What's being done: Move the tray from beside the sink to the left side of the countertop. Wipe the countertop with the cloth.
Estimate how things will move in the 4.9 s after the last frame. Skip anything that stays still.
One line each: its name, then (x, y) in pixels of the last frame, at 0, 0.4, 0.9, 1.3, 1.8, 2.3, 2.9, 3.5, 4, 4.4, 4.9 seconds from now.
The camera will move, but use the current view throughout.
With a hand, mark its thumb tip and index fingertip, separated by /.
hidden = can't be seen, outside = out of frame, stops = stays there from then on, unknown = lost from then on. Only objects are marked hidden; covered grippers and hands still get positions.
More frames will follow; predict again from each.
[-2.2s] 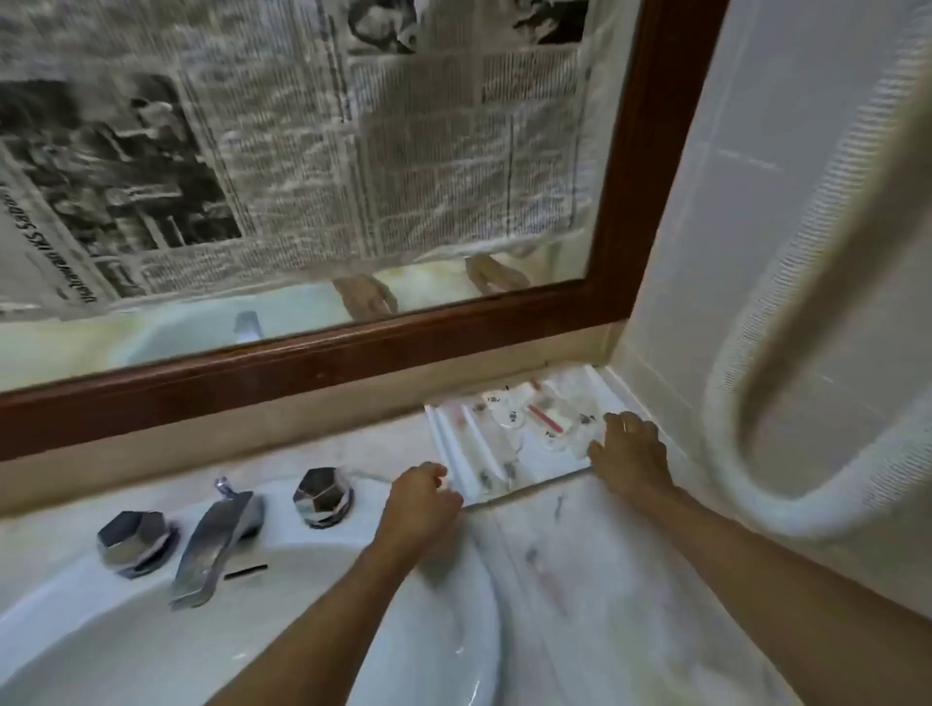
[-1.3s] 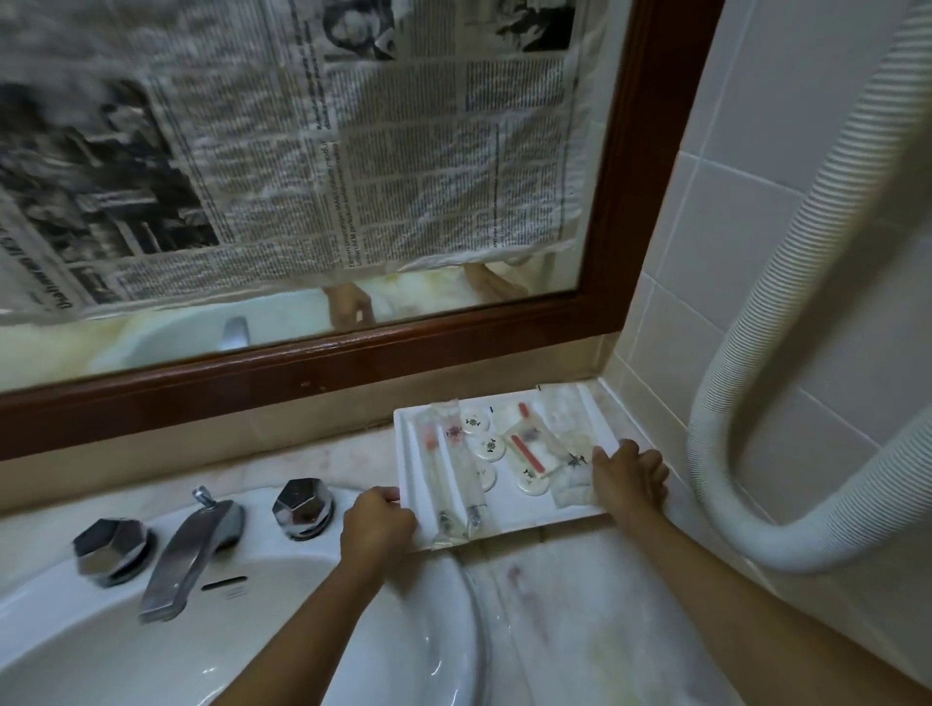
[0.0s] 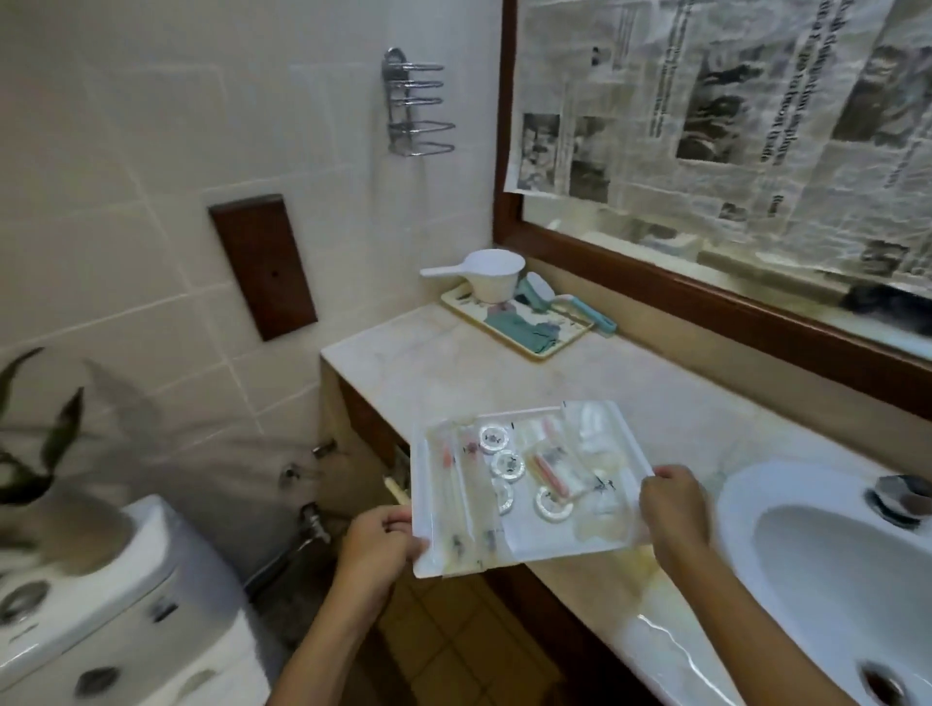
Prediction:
white tray with toiletries: (527, 485) (412, 397) (385, 358) (384, 355) (380, 335) (430, 338) stops
green cloth: (521, 330) (521, 330) (521, 330) (521, 330) (508, 327) (511, 333) (642, 445) (628, 438) (635, 453) (650, 460) (626, 472)
left hand: (425, 546)/(427, 520) (344, 439)/(338, 424) (347, 391)/(337, 383) (349, 388)/(338, 383) (406, 349)/(408, 333) (457, 378)/(465, 369) (472, 387)/(481, 375) (532, 395)/(544, 389) stops
right hand: (653, 495)/(641, 482) (490, 374)/(495, 369) (440, 329)/(447, 325) (436, 328)/(444, 325) (510, 326)/(520, 322) (513, 334)/(527, 326) (637, 439)/(666, 434) (605, 428)/(625, 418) (610, 445)/(620, 431) (627, 452)/(641, 436) (600, 462)/(618, 445)

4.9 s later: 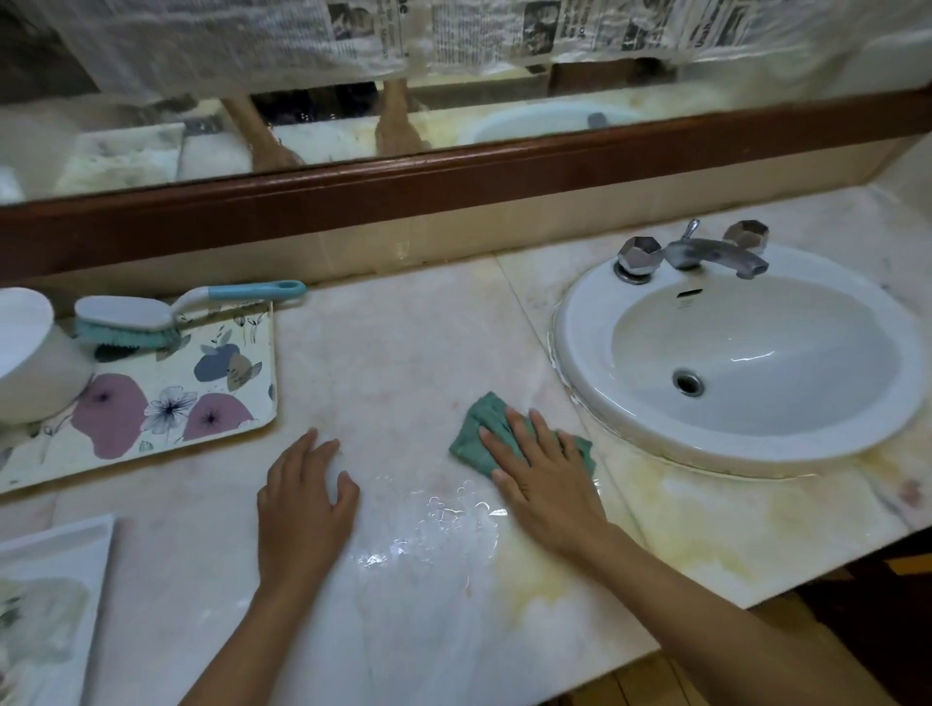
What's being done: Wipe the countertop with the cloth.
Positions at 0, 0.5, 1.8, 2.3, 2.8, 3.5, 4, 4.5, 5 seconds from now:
green cloth: (515, 441) (493, 415) (379, 575) (433, 456) (561, 535) (474, 394) (555, 433) (593, 497) (742, 558)
left hand: (343, 480)/(334, 449) (343, 479)/(334, 447) (273, 615)/(258, 569) (268, 617)/(255, 569) (314, 590)/(323, 562) (387, 463)/(392, 435) (393, 465)/(391, 439) (404, 468)/(402, 441) (495, 497)/(484, 462)
right hand: (500, 468)/(487, 426) (470, 437)/(466, 396) (369, 618)/(346, 564) (399, 482)/(396, 434) (532, 564)/(518, 509) (450, 414)/(434, 380) (526, 455)/(517, 414) (554, 490)/(568, 445) (700, 542)/(719, 498)

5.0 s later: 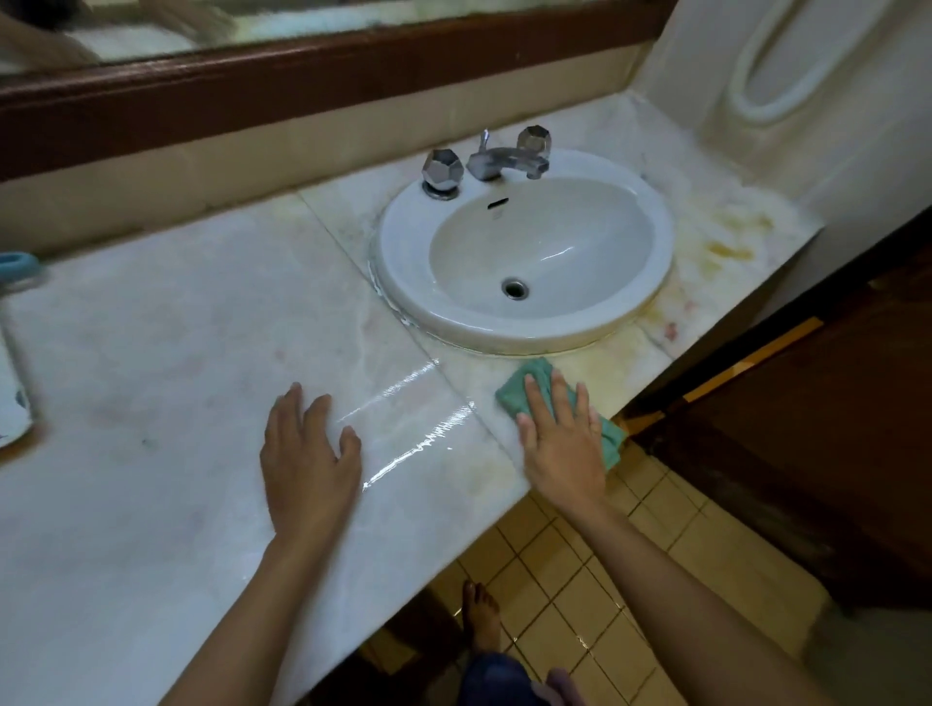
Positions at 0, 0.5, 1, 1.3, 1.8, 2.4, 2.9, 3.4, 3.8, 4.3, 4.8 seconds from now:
green cloth: (559, 413) (472, 417) (553, 404) (584, 397) (663, 338) (694, 307) (782, 254) (763, 203) (704, 205) (676, 164) (743, 213)
left hand: (341, 432)/(323, 402) (347, 431)/(322, 402) (348, 432)/(323, 403) (405, 425)/(398, 398) (602, 350)/(594, 333) (623, 325)/(600, 311) (686, 266)/(662, 258) (668, 237)/(651, 233) (682, 229)/(656, 230) stops
right hand: (528, 411)/(538, 372) (432, 418)/(436, 374) (523, 409)/(526, 369) (551, 393)/(568, 356) (647, 343)/(643, 318) (681, 312)/(662, 303) (801, 233)/(781, 231) (746, 190)/(750, 180) (690, 203)/(677, 186) (659, 161)/(651, 146) (726, 214)/(711, 196)

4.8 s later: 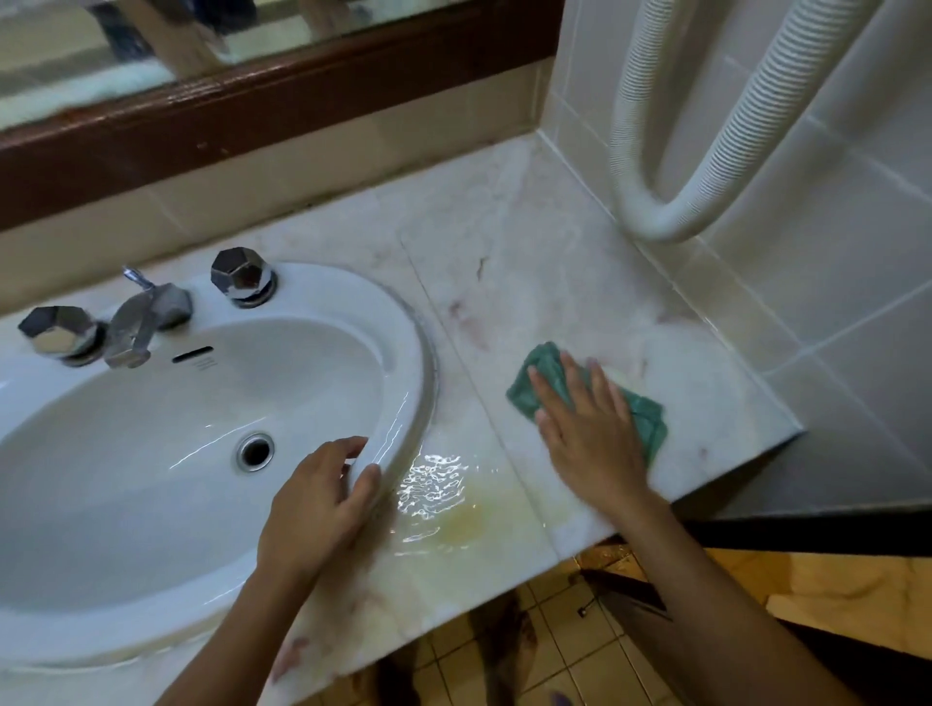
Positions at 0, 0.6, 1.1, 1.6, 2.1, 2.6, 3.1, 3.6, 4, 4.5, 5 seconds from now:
green cloth: (585, 405) (557, 417) (623, 340) (569, 452) (427, 572) (308, 669) outside outside outside outside outside
left hand: (373, 468)/(371, 442) (375, 470)/(373, 452) (376, 467)/(373, 449) (373, 466)/(369, 443) (259, 627)/(270, 596) outside outside outside outside outside outside
right hand: (546, 407)/(541, 362) (525, 422)/(511, 392) (581, 336)/(591, 302) (526, 455)/(526, 404) (379, 599)/(379, 528) (251, 681)/(279, 600) outside outside outside outside outside

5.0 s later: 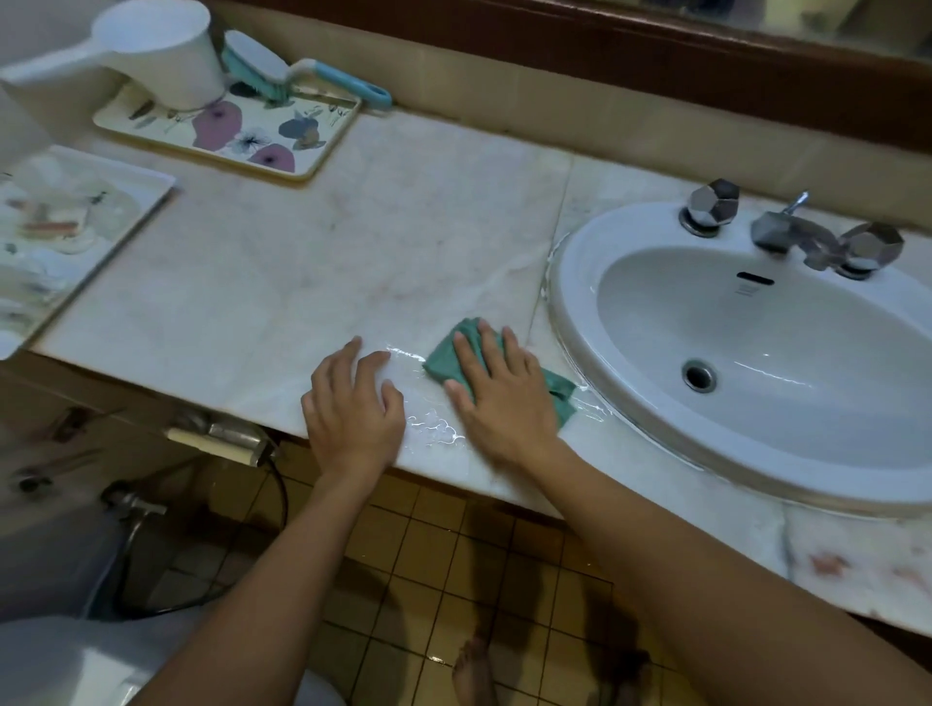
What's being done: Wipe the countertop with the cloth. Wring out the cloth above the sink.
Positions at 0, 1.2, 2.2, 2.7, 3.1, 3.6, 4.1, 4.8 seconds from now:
green cloth: (498, 376) (878, 562) (831, 386) (835, 360) (837, 357) (866, 355) (853, 360) (895, 365)
left hand: (385, 392)/(381, 363) (748, 520)/(883, 449) (804, 391)/(779, 367) (834, 397)/(835, 383) (862, 394)/(840, 391) (798, 364)/(820, 331) (832, 398)/(842, 376) outside/(907, 385)
right hand: (451, 377)/(463, 328) (870, 496)/(770, 477) (835, 423)/(843, 411) (834, 363)/(844, 326) (829, 366)/(845, 325) (880, 391)/(906, 383) (848, 370)/(852, 355) (836, 366)/(885, 328)

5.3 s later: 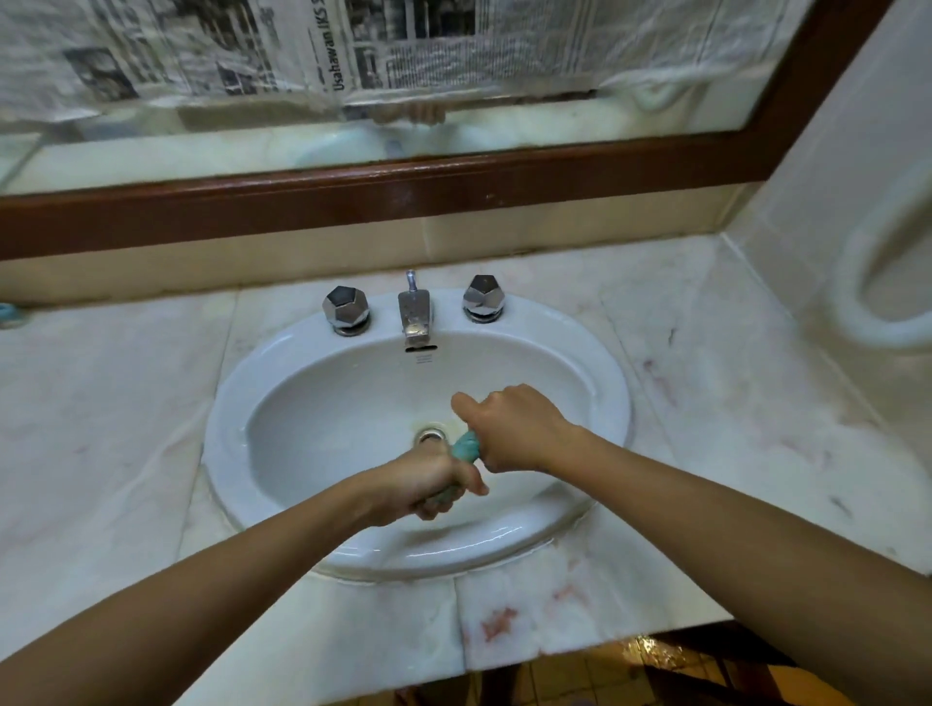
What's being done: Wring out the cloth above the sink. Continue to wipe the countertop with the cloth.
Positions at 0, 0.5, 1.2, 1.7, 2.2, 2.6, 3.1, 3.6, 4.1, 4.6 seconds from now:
green cloth: (466, 447) (473, 487) (554, 519) (733, 420) (748, 394) (685, 295) (757, 373) (728, 459) (681, 410) (801, 420)
left hand: (484, 490)/(465, 481) (436, 478)/(449, 452) (472, 526)/(495, 488) (613, 456)/(612, 422) (639, 404)/(615, 367) (643, 403)/(618, 365) (640, 403)/(617, 365) (639, 400)/(617, 368) (633, 393)/(613, 368) (629, 395)/(614, 367)
right hand: (484, 435)/(468, 406) (458, 503)/(465, 504) (574, 505)/(554, 495) (720, 453)/(720, 426) (726, 399)/(717, 364) (661, 294)/(666, 273) (734, 372)/(734, 346) (703, 469)/(701, 427) (658, 410)/(665, 378) (773, 402)/(791, 381)

